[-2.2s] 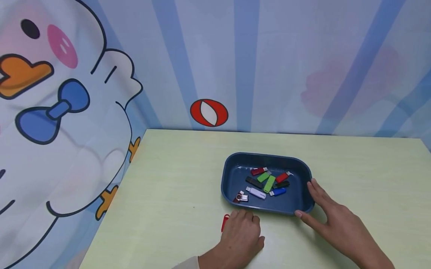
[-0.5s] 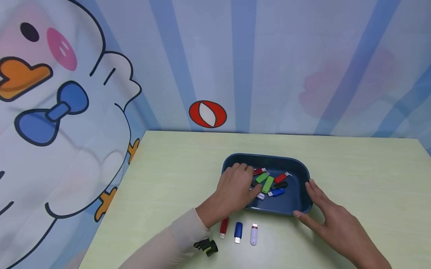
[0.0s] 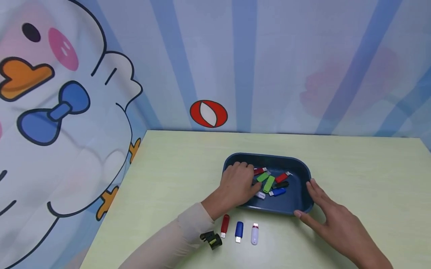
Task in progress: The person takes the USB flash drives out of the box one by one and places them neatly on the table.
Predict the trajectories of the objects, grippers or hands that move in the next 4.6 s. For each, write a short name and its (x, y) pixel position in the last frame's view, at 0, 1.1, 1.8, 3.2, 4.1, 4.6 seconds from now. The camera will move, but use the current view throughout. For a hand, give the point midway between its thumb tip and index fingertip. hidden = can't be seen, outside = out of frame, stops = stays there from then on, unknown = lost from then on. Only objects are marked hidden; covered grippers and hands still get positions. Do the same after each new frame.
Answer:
left hand: (252, 175) (254, 177) (253, 177) (254, 180) (257, 179) (261, 186)

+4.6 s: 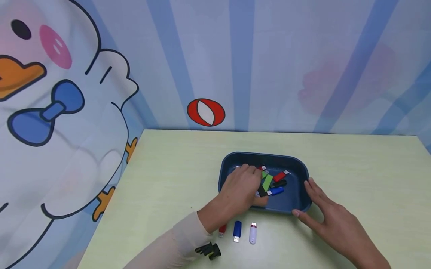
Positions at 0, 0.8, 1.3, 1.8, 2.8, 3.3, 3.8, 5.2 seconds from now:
black USB flash drive: (261, 191) (266, 205) (268, 216) (270, 227) (270, 241) (270, 244) (271, 244) (270, 239)
left hand: (259, 185) (265, 201) (267, 212) (267, 223) (269, 235) (270, 234) stops

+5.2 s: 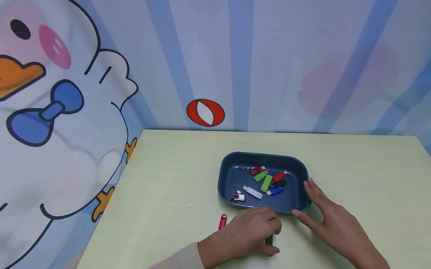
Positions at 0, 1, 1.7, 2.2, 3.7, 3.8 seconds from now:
left hand: (273, 235) (260, 192) (251, 177) (250, 170) (253, 169) (253, 168)

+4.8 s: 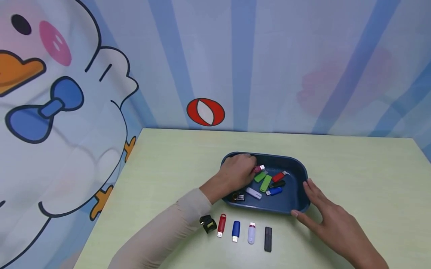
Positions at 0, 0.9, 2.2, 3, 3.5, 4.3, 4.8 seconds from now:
dark red USB flash drive: (258, 169) (269, 180) (280, 200) (288, 224) (291, 236) (291, 250) (287, 252)
left hand: (251, 168) (260, 179) (270, 194) (280, 213) (283, 224) (289, 236) (283, 237)

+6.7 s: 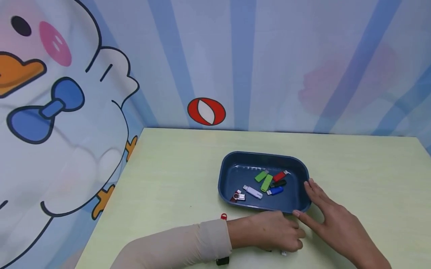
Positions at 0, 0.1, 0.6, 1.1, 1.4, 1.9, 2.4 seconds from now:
dark red USB flash drive: (284, 253) (283, 252) (284, 244) stops
left hand: (285, 240) (285, 239) (285, 237) (285, 222) (278, 204) (267, 180) (261, 171)

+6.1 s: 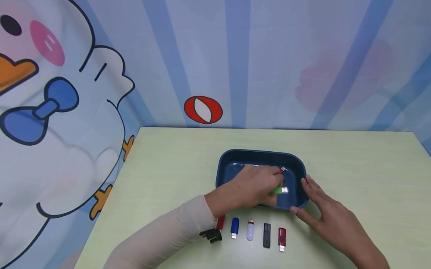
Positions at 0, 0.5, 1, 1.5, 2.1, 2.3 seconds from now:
green USB flash drive: (279, 191) (285, 203) (293, 219) (300, 237) (303, 243) hidden
left hand: (272, 187) (276, 198) (283, 212) (290, 228) (292, 232) (294, 232)

